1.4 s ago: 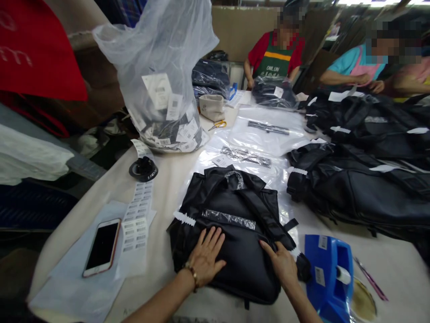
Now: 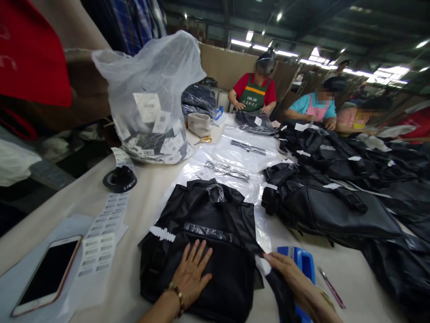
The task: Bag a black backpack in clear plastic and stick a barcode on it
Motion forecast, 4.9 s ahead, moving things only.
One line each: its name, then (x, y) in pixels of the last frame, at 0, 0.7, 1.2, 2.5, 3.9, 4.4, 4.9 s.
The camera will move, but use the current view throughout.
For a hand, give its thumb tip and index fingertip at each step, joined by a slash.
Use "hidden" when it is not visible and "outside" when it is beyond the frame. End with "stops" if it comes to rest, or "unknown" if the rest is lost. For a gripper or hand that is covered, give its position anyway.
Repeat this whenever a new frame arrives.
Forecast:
black backpack: (205, 247) (202, 250) (203, 247) (204, 250) (204, 230) (205, 225) (207, 214)
left hand: (207, 272)/(212, 250) (209, 274)/(212, 250) (210, 275)/(213, 251) (138, 286)/(160, 264) (207, 210)/(207, 196) (205, 212)/(207, 198) (213, 195)/(212, 191)
right hand: (257, 257)/(259, 267) (238, 256)/(239, 254) (221, 265)/(220, 244) (212, 271)/(216, 246) unknown

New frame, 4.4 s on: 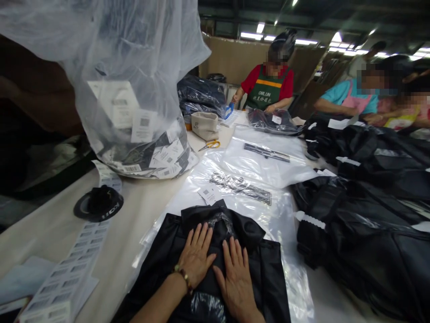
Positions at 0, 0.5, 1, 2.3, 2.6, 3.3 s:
black backpack: (208, 278) (212, 261) (196, 248) hidden (200, 231) (194, 237)
white hang tag with QR code: (210, 195) (210, 195) (210, 195) (209, 184) (214, 185) (223, 177)
left hand: (210, 251)/(212, 229) (221, 230)/(218, 221) (228, 234)/(226, 213) unknown
right hand: (215, 267)/(223, 242) (216, 265)/(228, 243) (230, 206)/(232, 199) (219, 193)/(219, 196) (225, 190)/(219, 189) (223, 185)/(226, 187)

